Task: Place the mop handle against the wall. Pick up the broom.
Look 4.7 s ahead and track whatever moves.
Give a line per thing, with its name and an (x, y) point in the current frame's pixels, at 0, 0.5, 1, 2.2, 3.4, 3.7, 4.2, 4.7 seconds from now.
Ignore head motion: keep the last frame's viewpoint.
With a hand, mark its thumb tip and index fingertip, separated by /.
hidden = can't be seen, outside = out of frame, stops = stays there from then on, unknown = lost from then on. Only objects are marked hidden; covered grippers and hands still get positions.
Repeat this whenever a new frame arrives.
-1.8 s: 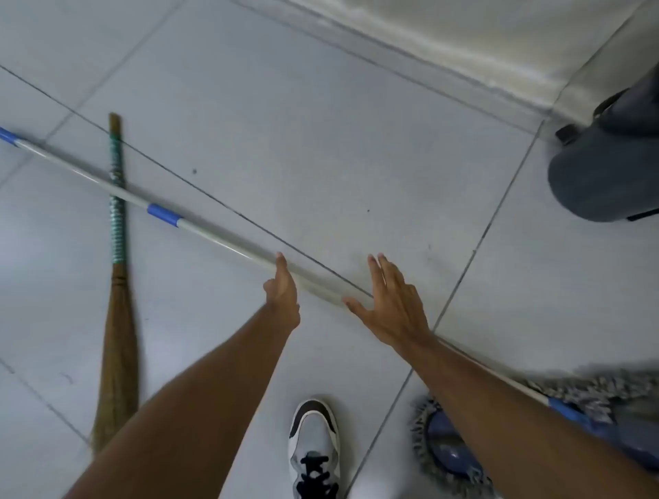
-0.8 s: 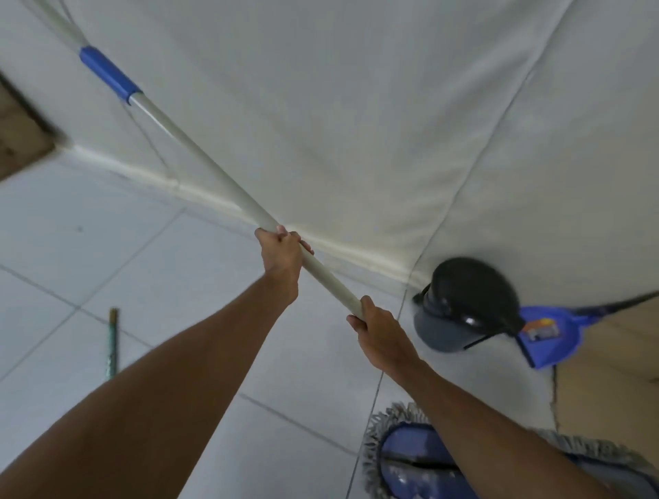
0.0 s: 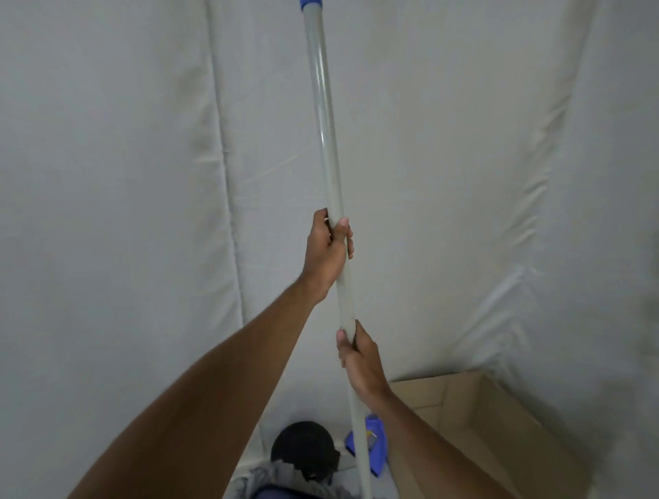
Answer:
flat mop with white and blue handle: (345, 293) (481, 301) (493, 280) (479, 338) (477, 370) (478, 363) (497, 292) (497, 292)
left hand: (341, 220)/(343, 223) (503, 213)/(499, 218) (497, 219)/(499, 219) (484, 311)/(486, 311) (485, 343)/(487, 343) (483, 342)/(477, 334) (477, 294)/(468, 276) (468, 189)/(454, 164)
right hand: (339, 333)/(337, 343) (454, 324)/(451, 331) (474, 305)/(474, 310) (470, 352)/(469, 353) (468, 380)/(467, 380) (470, 373)/(477, 372) (494, 295)/(511, 282) (494, 188)/(517, 167)

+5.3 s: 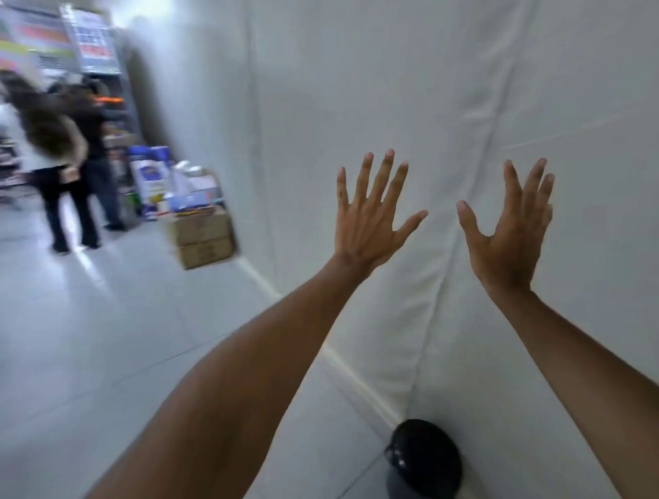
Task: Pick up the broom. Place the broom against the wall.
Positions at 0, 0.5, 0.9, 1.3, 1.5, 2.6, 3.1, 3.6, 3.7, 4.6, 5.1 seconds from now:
grass broom with green striped handle: hidden (150, 448) (150, 448) (150, 448) (150, 448) (164, 382) (190, 233) (306, 261) (343, 301) outside outside
left hand: (396, 215)/(373, 170) (115, 302)/(97, 272) (117, 303)/(104, 289) (135, 320)/(125, 318) (140, 345)/(131, 345) (165, 385)/(163, 384) (199, 247)/(201, 241) (311, 271)/(324, 262) (339, 306)/(355, 297) outside outside
right hand: (434, 203)/(479, 167) (144, 280)/(179, 252) (141, 282)/(172, 267) (154, 300)/(176, 298) (159, 321)/(177, 320) (171, 365)/(179, 365) (214, 227)/(222, 232) (347, 260)/(352, 268) (382, 294)/(385, 304) outside outside

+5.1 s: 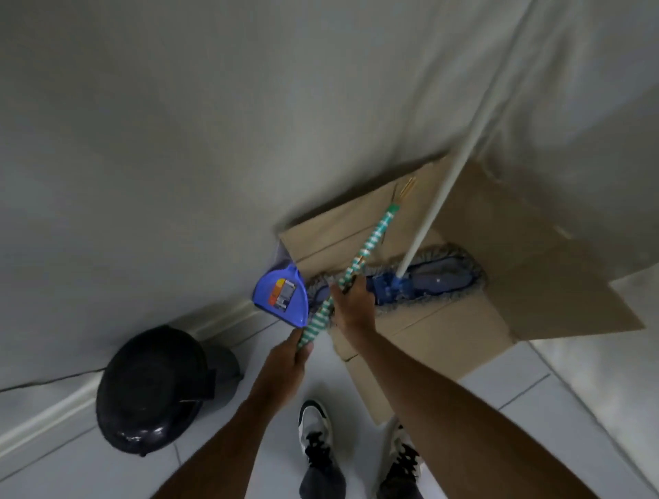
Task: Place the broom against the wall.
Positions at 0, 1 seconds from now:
grass broom with green striped handle: (311, 331) (353, 283)
left hand: (309, 343)/(311, 338) (350, 289)/(346, 281)
right hand: (332, 282)/(347, 286) (368, 262)/(375, 266)

